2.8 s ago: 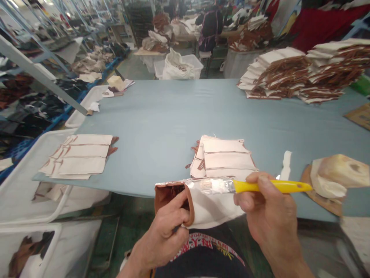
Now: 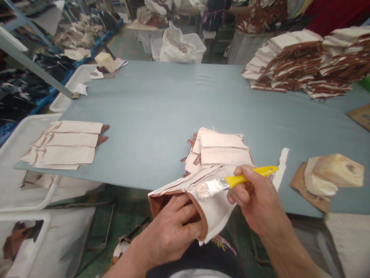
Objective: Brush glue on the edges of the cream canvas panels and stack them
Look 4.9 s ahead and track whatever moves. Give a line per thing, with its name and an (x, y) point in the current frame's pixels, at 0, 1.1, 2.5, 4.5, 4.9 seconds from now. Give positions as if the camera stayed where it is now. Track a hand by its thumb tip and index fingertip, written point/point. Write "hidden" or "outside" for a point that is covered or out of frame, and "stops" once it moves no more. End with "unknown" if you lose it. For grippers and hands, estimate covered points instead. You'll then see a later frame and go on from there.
yellow-handled glue brush: (235, 181) (271, 182) (361, 259) hidden hidden
cream canvas panel with brown lining: (199, 201) hidden hidden (13, 128) outside
left hand: (199, 225)/(205, 236) (179, 167)/(183, 170) (245, 214)/(230, 175) (60, 131)/(67, 129) (14, 99)/(21, 99)
right hand: (241, 164)/(235, 175) (287, 166)/(269, 175) (335, 260)/(327, 262) unknown

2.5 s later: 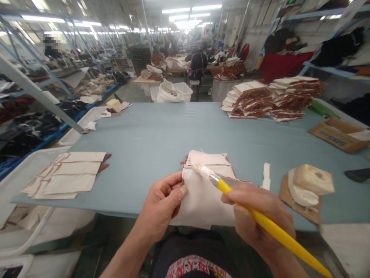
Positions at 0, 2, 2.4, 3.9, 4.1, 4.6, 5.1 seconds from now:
yellow-handled glue brush: (238, 198) hidden hidden (316, 217) (325, 219) (333, 235) (345, 270)
cream canvas panel with brown lining: hidden (87, 159) (65, 140) (97, 158) stops
cream canvas panel with brown lining: (213, 164) (213, 164) (213, 164) (213, 164) (213, 164) (198, 183) (200, 180)
left hand: (193, 187)/(197, 175) (82, 157)/(86, 155) (54, 137)/(57, 137) (195, 159)/(192, 158) (194, 157)/(191, 155) (237, 184)/(243, 181) (243, 169)/(237, 170)

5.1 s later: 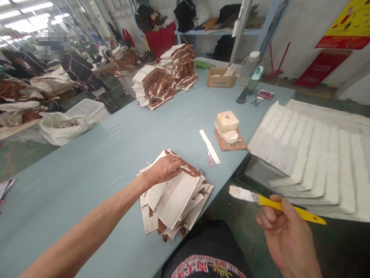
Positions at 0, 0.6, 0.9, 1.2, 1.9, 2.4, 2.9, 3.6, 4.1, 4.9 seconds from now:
yellow-handled glue brush: (269, 203) (211, 184) (200, 191) (181, 204) (119, 270) (151, 267) (150, 270) (142, 265) (158, 263) outside
cream canvas panel with brown lining: (172, 189) (154, 206) (158, 220) (159, 206) (156, 237) (166, 223) (165, 219) (166, 221) (167, 221) (152, 234)
left hand: (182, 168)/(179, 172) (117, 226)/(126, 223) (123, 253)/(133, 246) outside outside outside outside outside outside outside
right hand: (280, 196)/(272, 201) (215, 177)/(217, 181) (200, 187)/(204, 188) (184, 199)/(182, 197) (119, 274)/(113, 274) (147, 248)/(156, 258) (141, 254)/(155, 262) (127, 247)/(144, 258) (144, 252)/(160, 263) outside

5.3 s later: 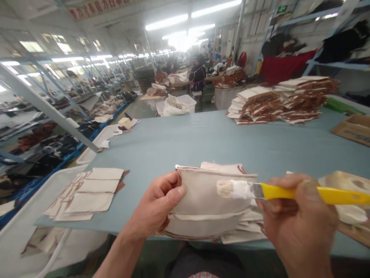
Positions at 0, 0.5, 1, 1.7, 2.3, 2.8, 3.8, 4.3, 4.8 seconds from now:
yellow-handled glue brush: (280, 192) (235, 186) (225, 174) (215, 162) (222, 153) (232, 187) (223, 202) (247, 209) (237, 211)
cream canvas panel with brown lining: (208, 202) (211, 205) (210, 197) (197, 188) (207, 188) (203, 198) (202, 206) (202, 213) (203, 216)
left hand: (191, 186)/(198, 187) (199, 192)/(189, 197) (198, 185)/(195, 191) (192, 177)/(188, 183) (195, 194)/(193, 207) (195, 203)/(191, 217) (196, 198)/(199, 210) (203, 198)/(199, 205) (204, 200)/(197, 207)
right hand: (288, 176)/(282, 187) (227, 185)/(225, 184) unknown

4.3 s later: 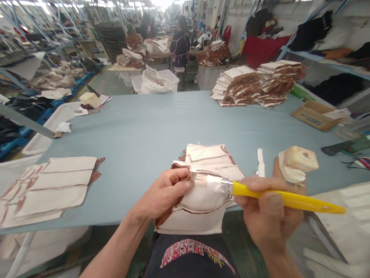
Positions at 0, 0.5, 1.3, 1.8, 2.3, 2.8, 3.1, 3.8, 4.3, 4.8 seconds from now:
yellow-handled glue brush: (250, 191) (240, 194) (229, 152) (231, 186) (235, 180) (243, 170) (235, 171) (218, 153) (221, 153) (227, 206)
cream canvas panel with brown lining: (198, 199) (199, 203) (199, 183) (195, 192) (197, 188) (212, 190) (208, 189) (198, 183) (197, 183) (195, 180)
left hand: (199, 184)/(193, 191) (201, 186)/(191, 193) (188, 194)/(186, 204) (187, 195)/(183, 207) (190, 191)/(187, 203) (198, 172)/(190, 182) (200, 178)/(187, 183) (185, 172)/(195, 174) (183, 194)/(182, 205) (184, 200)/(186, 212)
right hand: (263, 190)/(246, 189) (234, 199)/(227, 192) (226, 150)/(221, 147) (238, 177)/(227, 185) (239, 171)/(228, 180) (251, 161)/(237, 169) (233, 171)/(225, 169) (214, 151)/(208, 150) (219, 152)/(212, 151) (225, 197)/(218, 199)

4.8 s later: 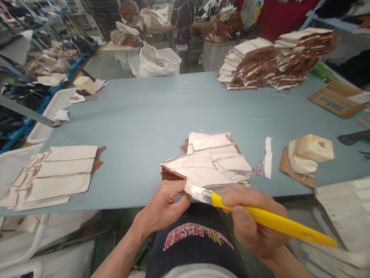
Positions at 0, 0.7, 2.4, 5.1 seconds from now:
yellow-handled glue brush: (236, 207) (279, 182) (318, 194) hidden
cream canvas panel with brown lining: (198, 173) (215, 184) (220, 192) hidden
left hand: (185, 194)/(188, 206) (198, 177)/(201, 185) (201, 202)/(210, 215) (12, 205)/(18, 195)
right hand: (233, 196)/(224, 198) (291, 173)/(267, 182) (331, 198)/(306, 192) unknown

